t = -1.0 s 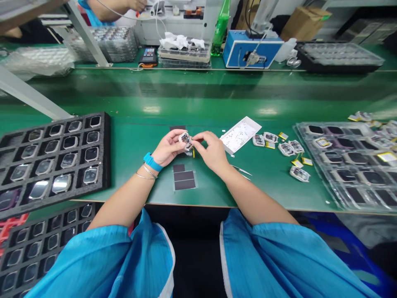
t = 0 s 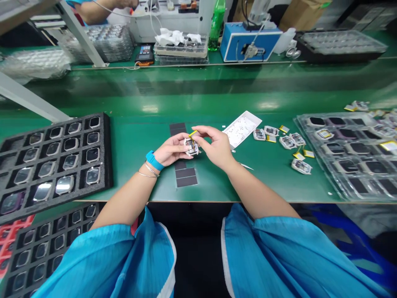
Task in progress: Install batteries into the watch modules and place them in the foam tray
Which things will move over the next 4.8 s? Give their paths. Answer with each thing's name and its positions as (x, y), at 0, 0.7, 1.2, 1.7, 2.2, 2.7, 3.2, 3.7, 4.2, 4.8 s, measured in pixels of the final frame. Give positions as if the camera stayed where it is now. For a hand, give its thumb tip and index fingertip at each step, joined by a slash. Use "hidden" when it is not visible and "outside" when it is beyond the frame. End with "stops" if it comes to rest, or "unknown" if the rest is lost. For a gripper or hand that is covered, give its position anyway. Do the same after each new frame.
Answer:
white watch module with battery: (192, 147) (168, 136) (169, 137) (168, 138) (180, 146) (179, 146) (179, 145) (183, 143) (179, 137) (181, 137)
left hand: (192, 148)/(191, 139) (168, 132)/(167, 130) (170, 132)/(167, 131) (170, 132)/(167, 131) (184, 140)/(181, 138) (184, 141)/(181, 138) (184, 139)/(182, 137) (188, 146)/(185, 136) (181, 136)/(183, 131) (187, 140)/(185, 131)
right hand: (194, 136)/(190, 130) (183, 142)/(180, 143) (179, 141)/(178, 144) (181, 142)/(180, 144) (181, 143)/(187, 141) (182, 145)/(187, 138) (184, 143)/(185, 136) (187, 133)/(187, 135) (182, 141)/(179, 144) (179, 145)/(180, 132)

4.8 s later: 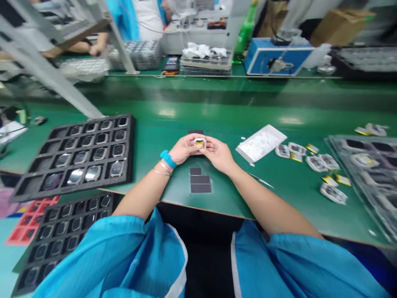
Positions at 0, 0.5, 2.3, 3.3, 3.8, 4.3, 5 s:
white watch module with battery: (200, 143) (174, 127) hidden hidden hidden hidden hidden
white watch module with battery: hidden hidden hidden (234, 132) (215, 145) stops
left hand: (206, 147)/(205, 138) (181, 130)/(173, 118) (199, 147)/(202, 131) (214, 146)/(214, 134) (215, 145)/(217, 135) (218, 157)/(214, 141) (220, 154)/(212, 141)
right hand: (197, 150)/(199, 138) (211, 138)/(213, 132) (394, 106)/(395, 102) (233, 135)/(230, 119) (220, 143)/(217, 136) (219, 144)/(217, 144) (220, 142)/(219, 146)

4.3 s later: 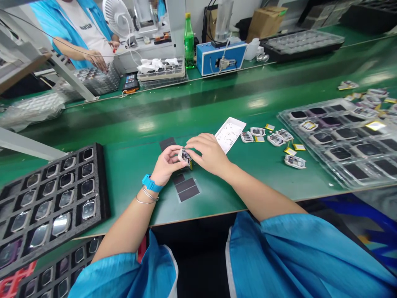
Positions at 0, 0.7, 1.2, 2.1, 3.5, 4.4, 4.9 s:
white watch module with battery: (185, 156) (183, 155) (183, 153) (183, 154) (179, 153) (175, 150) (179, 153)
left hand: (188, 163)/(182, 149) (187, 161)/(180, 150) (188, 159)/(180, 150) (185, 161)/(180, 148) (186, 163)/(175, 149) (177, 154)/(171, 144) (180, 159)/(175, 147)
right hand: (187, 151)/(185, 152) (185, 149)/(185, 154) (185, 148)/(186, 153) (185, 150)/(184, 151) (184, 156)/(183, 158) (220, 126)/(219, 129) (186, 151)/(185, 152)

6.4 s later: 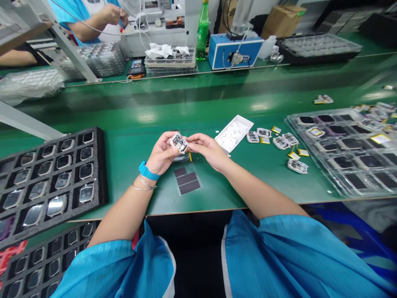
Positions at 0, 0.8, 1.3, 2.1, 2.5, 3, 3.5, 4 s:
white watch module with battery: (179, 143) (176, 147) (175, 156) (176, 157) (176, 151) (177, 147) (182, 145) (210, 116)
left hand: (180, 149)/(177, 136) (174, 150)/(177, 136) (171, 162)/(176, 143) (172, 165)/(179, 145) (172, 158)/(179, 140) (174, 150)/(179, 136) (181, 151)/(180, 135) (168, 130)/(169, 137)
right hand: (186, 146)/(187, 141) (187, 153)/(186, 148) (187, 162)/(187, 156) (187, 164)/(187, 159) (187, 159)/(185, 152) (185, 161)/(186, 145) (181, 161)/(182, 142) (203, 130)/(207, 115)

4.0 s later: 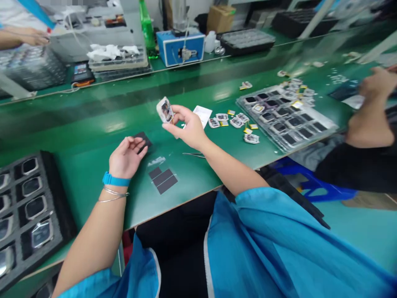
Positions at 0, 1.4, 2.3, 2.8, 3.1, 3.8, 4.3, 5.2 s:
white watch module with battery: (165, 111) (227, 138) stops
white watch module with battery: (246, 85) (239, 88) (162, 131) (144, 144) (147, 145) (148, 145) (149, 146) (143, 147)
left hand: (130, 134)/(133, 141) (131, 146)/(130, 142) (148, 145)/(146, 132) (151, 151)/(146, 135) (156, 155)/(145, 140) (158, 157)/(144, 141) (159, 156)/(145, 142) (143, 152)/(142, 138)
right hand: (163, 126)/(164, 110) (235, 87)/(240, 89) (160, 127)/(159, 119) (154, 146)/(154, 145) (154, 149)/(153, 150) (157, 148)/(155, 151) (158, 149)/(155, 153) (159, 164)/(147, 154)

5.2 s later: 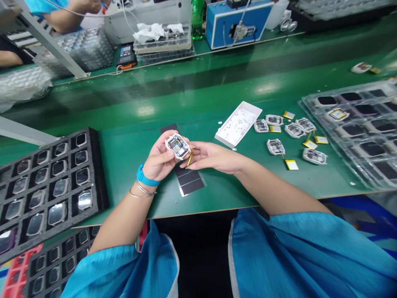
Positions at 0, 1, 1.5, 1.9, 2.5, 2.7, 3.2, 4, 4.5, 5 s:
white watch module with battery: (178, 147) (190, 154) (169, 155) (173, 162) (174, 160) (180, 159) (181, 160) (182, 154) (185, 154) (182, 149)
small black foam pad: hidden hidden hidden (193, 161) (185, 155) (184, 157) (184, 157) (183, 156) hidden hidden
left hand: (178, 152)/(177, 134) (194, 153)/(193, 146) (174, 150)/(175, 147) (179, 159)/(182, 155) (179, 157)/(182, 151) (183, 152)/(183, 148) (188, 152)/(184, 149) (188, 149)/(184, 144) (191, 152)/(188, 144) (184, 148)/(186, 139)
right hand: (190, 166)/(178, 151) (192, 143)/(187, 137) (187, 165)/(186, 166) (186, 165)/(185, 165) (186, 158)/(191, 159) (184, 158)/(191, 157) (184, 157)/(189, 150) (184, 147)/(186, 141) (186, 146)/(185, 146) (183, 150)/(180, 151)

